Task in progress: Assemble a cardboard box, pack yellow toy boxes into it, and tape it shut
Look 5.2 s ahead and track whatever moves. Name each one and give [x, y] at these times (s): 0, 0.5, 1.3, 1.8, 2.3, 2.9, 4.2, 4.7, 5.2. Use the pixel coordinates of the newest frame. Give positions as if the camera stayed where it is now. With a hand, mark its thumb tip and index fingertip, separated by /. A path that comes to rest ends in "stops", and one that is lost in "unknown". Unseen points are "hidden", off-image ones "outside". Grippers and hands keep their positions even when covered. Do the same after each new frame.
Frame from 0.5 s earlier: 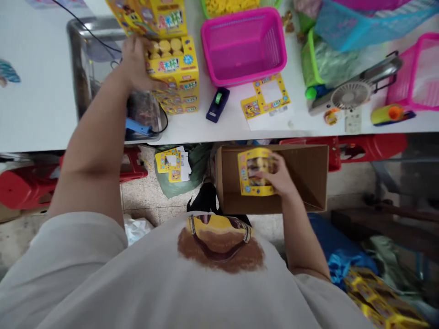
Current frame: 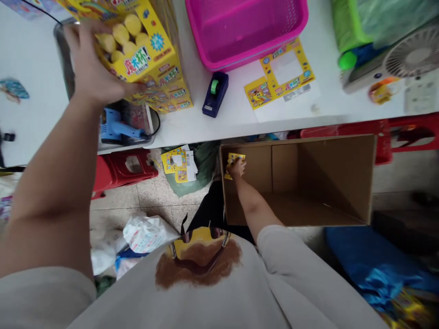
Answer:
yellow toy box: [134, 46] [166, 89] [254, 192] [232, 186] stops
yellow toy box: [156, 76] [156, 76] [156, 76] [156, 76] [156, 76] [162, 82] [248, 158] [251, 160] [251, 160]
yellow toy box: [165, 93] [165, 93] [165, 93] [165, 93] [165, 93] [165, 93] [165, 93] [169, 87] [178, 101]
left hand: [142, 93]/[106, 32] [184, 152]/[123, 103] [232, 190]/[225, 173] [229, 193]/[220, 173] [191, 136]/[180, 120] [174, 101]/[145, 73] [219, 201]/[227, 195] [172, 118]/[157, 84] [182, 117]/[159, 97]
right hand: [226, 168]/[237, 159] [246, 160]/[246, 158] [249, 188]/[266, 176] [227, 182]/[234, 175] unknown

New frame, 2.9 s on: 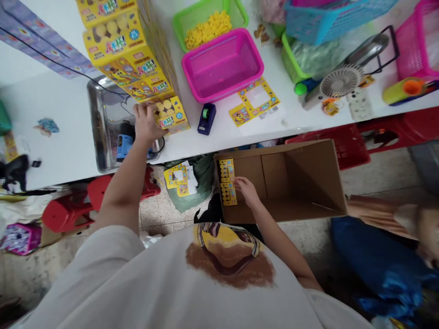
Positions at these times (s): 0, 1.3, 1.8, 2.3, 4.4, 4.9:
large brown cardboard box: [280, 183] [280, 183] [280, 183] [280, 183] [297, 173] [290, 173]
yellow toy box: [168, 114] [241, 167] [243, 168] [243, 168] [242, 167] [239, 166]
yellow toy box: [170, 121] [170, 121] [173, 116] [179, 125] [246, 192] [246, 190]
left hand: [177, 126]/[157, 109] [217, 201]/[223, 196] [175, 138]/[163, 115] [182, 137]/[165, 124] [223, 198]/[216, 185] [228, 200]/[218, 187]
right hand: [233, 180]/[233, 180] [235, 170]/[248, 162] [253, 186]/[252, 186] [248, 177]/[246, 177] [244, 176]/[245, 174] [245, 181]/[243, 185]

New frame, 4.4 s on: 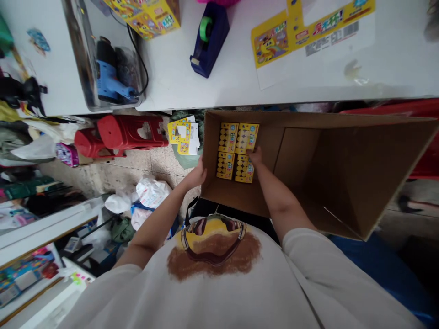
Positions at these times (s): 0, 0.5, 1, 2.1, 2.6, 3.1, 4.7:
large brown cardboard box: [309, 169] [290, 169] [246, 169] stops
yellow toy box: [244, 168] [241, 168] [217, 163] stops
yellow toy box: hidden hidden outside outside [81, 15] hidden [261, 135]
left hand: [207, 170]/[204, 153] [211, 174]/[207, 155] [210, 169]/[215, 155] outside [94, 76]/[35, 30] [180, 136]/[195, 145] outside
right hand: [248, 150]/[251, 147] [247, 156]/[244, 160] [249, 142]/[258, 140] [151, 119]/[160, 121] [117, 83]/[152, 82] unknown

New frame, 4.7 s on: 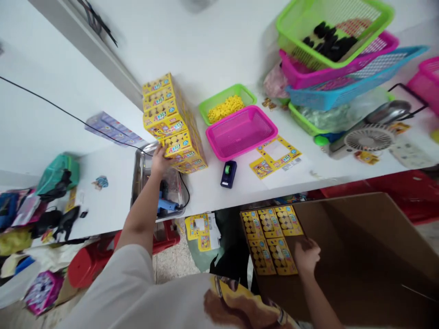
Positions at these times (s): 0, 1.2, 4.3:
yellow toy box: [184, 159] [184, 159] [318, 260]
left hand: [179, 158]/[168, 144] [254, 265]/[262, 269] [283, 281]/[299, 282]

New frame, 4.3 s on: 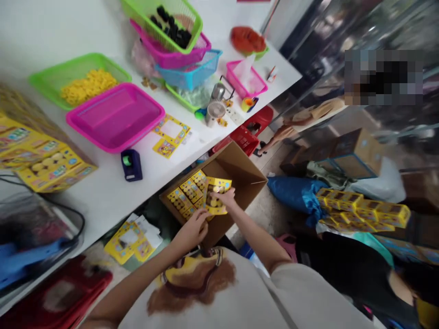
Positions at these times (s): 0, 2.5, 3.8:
yellow toy box: [49, 169] [54, 190] [213, 169]
left hand: [203, 223]/[210, 215] [90, 207]/[45, 203] [169, 212]/[166, 204]
right hand: [208, 192]/[223, 186] [150, 210]/[156, 203] [209, 176]/[216, 164]

